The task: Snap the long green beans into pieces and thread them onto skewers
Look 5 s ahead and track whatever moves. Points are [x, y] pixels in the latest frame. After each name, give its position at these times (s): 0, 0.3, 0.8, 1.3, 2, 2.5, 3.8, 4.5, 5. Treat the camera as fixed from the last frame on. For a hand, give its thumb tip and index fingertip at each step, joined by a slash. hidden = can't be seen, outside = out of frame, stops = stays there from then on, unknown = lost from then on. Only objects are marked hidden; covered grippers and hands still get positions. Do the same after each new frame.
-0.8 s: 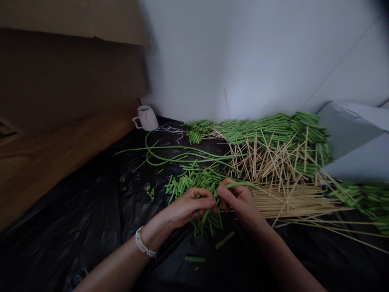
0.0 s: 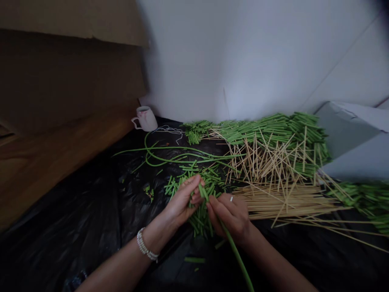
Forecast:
long green bean: [231, 242] [240, 232] [241, 182] [245, 179] [235, 228] [261, 223] [273, 234] [261, 228] [263, 208]
left hand: [201, 175]/[199, 186] [204, 176]/[202, 190] [214, 186]/[208, 201] [214, 193]/[209, 200] [199, 173]/[196, 183] [201, 176]/[204, 172] [208, 186]/[207, 186] [201, 175]/[201, 179] [208, 186]/[206, 188]
right hand: [210, 207]/[204, 204] [210, 204]/[206, 205] [219, 185]/[221, 192] [217, 185]/[218, 190] [211, 201]/[205, 188] [221, 187]/[213, 187] [220, 191]/[215, 189] [214, 192]/[211, 193] [215, 189]/[217, 191]

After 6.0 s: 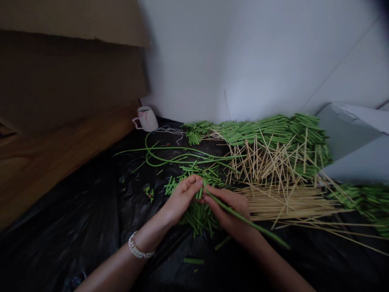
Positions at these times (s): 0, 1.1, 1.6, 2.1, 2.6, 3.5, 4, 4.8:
long green bean: [244, 220] [239, 184] [243, 199] [224, 218] [232, 194] [228, 187] [214, 211] [215, 193]
left hand: [206, 181]/[205, 187] [213, 193]/[216, 196] [210, 186]/[210, 191] [207, 182]/[203, 187] [212, 188]/[212, 193] [212, 189]/[210, 196] [208, 184]/[206, 190] [212, 188]/[210, 195]
right hand: [210, 199]/[204, 188] [216, 186]/[219, 191] [220, 189]/[213, 183] [207, 202]/[201, 188] [210, 193]/[212, 195] [218, 188]/[215, 189] [207, 204]/[203, 194] [216, 189]/[217, 193]

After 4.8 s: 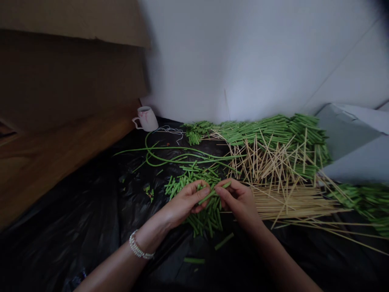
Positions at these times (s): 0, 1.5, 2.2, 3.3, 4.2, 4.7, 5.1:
long green bean: [215, 192] [214, 190] [208, 188] [205, 186] hidden hidden hidden
left hand: [212, 188]/[209, 195] [216, 194]/[214, 201] [209, 183]/[207, 189] [207, 182]/[202, 184] [198, 176]/[199, 176] [207, 186]/[211, 176] [196, 177]/[199, 174]
right hand: [216, 189]/[217, 192] [216, 191]/[212, 196] [213, 190]/[214, 197] [217, 194]/[207, 187] [230, 177]/[226, 185] [220, 182]/[216, 189] [215, 187]/[216, 198]

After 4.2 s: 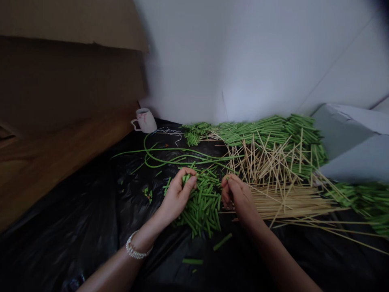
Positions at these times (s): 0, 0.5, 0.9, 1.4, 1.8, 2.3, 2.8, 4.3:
long green bean: [177, 149] [177, 149] [177, 149] [177, 149] [177, 149] [177, 149] [177, 149] [238, 162]
left hand: [196, 177]/[197, 177] [205, 187]/[209, 177] [194, 178]/[197, 175] [197, 182]/[201, 180] [196, 181]/[199, 181] [195, 181]/[199, 181] [195, 181]/[198, 181] [203, 187]/[200, 178]
right hand: [227, 177]/[224, 186] [218, 182]/[214, 190] [213, 187]/[214, 199] [216, 184]/[220, 198] [233, 172]/[228, 181] [306, 144]/[290, 149] [250, 136]/[244, 143] [218, 173]/[217, 172]

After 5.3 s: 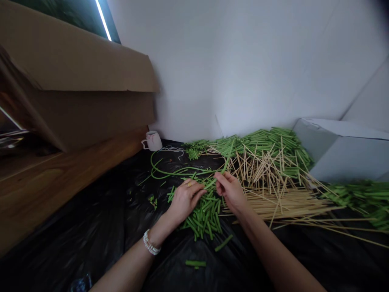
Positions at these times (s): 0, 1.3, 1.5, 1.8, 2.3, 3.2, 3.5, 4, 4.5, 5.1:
long green bean: [228, 161] [224, 164] [225, 164] [228, 167] [225, 166] [225, 165] [223, 171] [223, 169] [222, 169] [226, 180]
left hand: [206, 191]/[207, 190] [213, 198]/[214, 204] [210, 194]/[211, 200] [202, 182]/[201, 186] [192, 174]/[193, 177] [205, 185]/[204, 192] [198, 178]/[197, 183] [204, 182]/[202, 189] [211, 193]/[210, 202] [197, 177]/[194, 185]
right hand: [214, 174]/[217, 182] [214, 176]/[216, 181] [214, 175]/[217, 180] [212, 179]/[216, 183] [208, 184]/[211, 191] [212, 179]/[215, 181] [204, 186]/[202, 185] [204, 187]/[206, 188] [209, 181]/[212, 183] [199, 191]/[193, 184]

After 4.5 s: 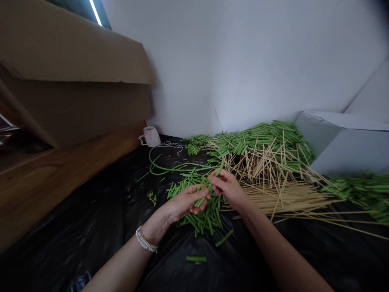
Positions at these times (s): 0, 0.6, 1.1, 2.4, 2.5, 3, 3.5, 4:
long green bean: [222, 164] [226, 175] [224, 171] [217, 173] [217, 173] [225, 169] [237, 175] [236, 172]
left hand: [211, 188]/[210, 198] [196, 173]/[193, 181] [206, 183]/[206, 191] [205, 182]/[202, 190] [205, 184]/[202, 191] [205, 182]/[202, 188] [197, 174]/[194, 181] [198, 175]/[198, 180]
right hand: [209, 177]/[212, 179] [198, 187]/[192, 180] [201, 183]/[206, 184] [199, 186]/[204, 185] [203, 182]/[208, 182] [212, 173]/[210, 176] [201, 184]/[198, 182] [208, 177]/[209, 185]

